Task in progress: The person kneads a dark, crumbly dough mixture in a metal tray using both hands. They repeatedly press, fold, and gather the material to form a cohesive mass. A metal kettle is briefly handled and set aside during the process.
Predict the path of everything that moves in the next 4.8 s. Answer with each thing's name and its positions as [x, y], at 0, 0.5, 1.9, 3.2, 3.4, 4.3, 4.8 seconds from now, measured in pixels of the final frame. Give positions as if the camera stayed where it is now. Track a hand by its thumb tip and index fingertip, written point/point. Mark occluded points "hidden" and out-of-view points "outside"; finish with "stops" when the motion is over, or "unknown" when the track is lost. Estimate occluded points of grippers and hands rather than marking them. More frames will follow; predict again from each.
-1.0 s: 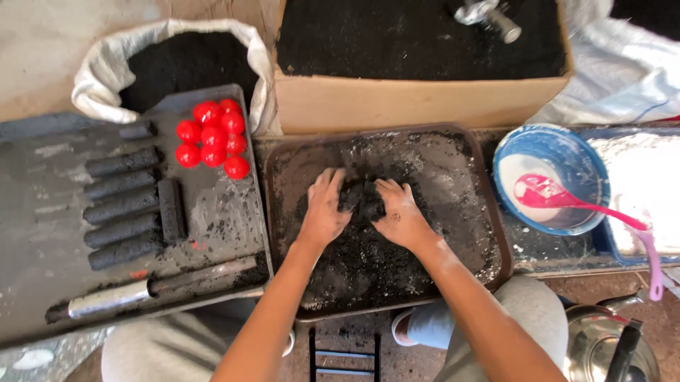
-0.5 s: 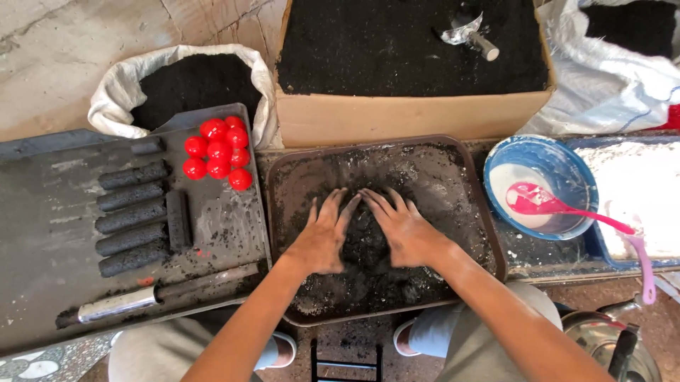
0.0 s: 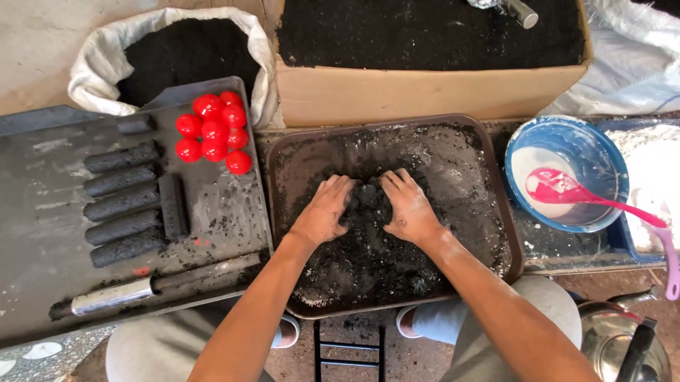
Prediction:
dark crumbly charcoal dough: [367, 204] [368, 198] [366, 188] [381, 229] [375, 217] [357, 200] [366, 209]
left hand: [346, 230]/[353, 185] [348, 221]/[352, 178] [356, 204]/[347, 190] [364, 245]/[387, 168] [345, 240]/[371, 171] [340, 214]/[347, 181] [340, 234]/[349, 187]
right hand: [389, 227]/[381, 185] [387, 214]/[381, 176] [381, 171]/[377, 170] [361, 243]/[355, 234] [385, 229]/[371, 218] [373, 215]/[367, 185] [399, 228]/[381, 180]

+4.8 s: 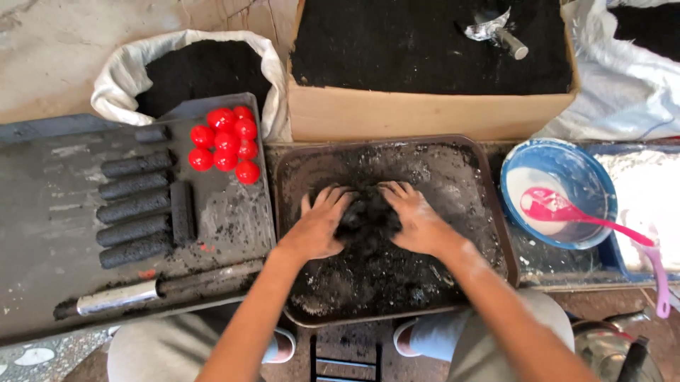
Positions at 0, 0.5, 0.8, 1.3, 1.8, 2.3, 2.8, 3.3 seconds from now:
dark crumbly charcoal dough: [368, 218] [369, 209] [367, 210] [368, 208] [359, 214] [364, 211] [368, 201] [368, 199]
left hand: [342, 241]/[352, 196] [366, 213]/[356, 183] [359, 202]/[355, 196] [361, 200]/[355, 202] [321, 214]/[316, 178] [355, 214]/[337, 183] [361, 200]/[356, 190] [356, 203]/[353, 178]
right hand: [398, 237]/[383, 191] [378, 236]/[369, 185] [380, 231]/[376, 199] [367, 216]/[380, 191] [374, 233]/[382, 190] [363, 220]/[383, 186] [374, 196]/[374, 191] [371, 194]/[375, 182]

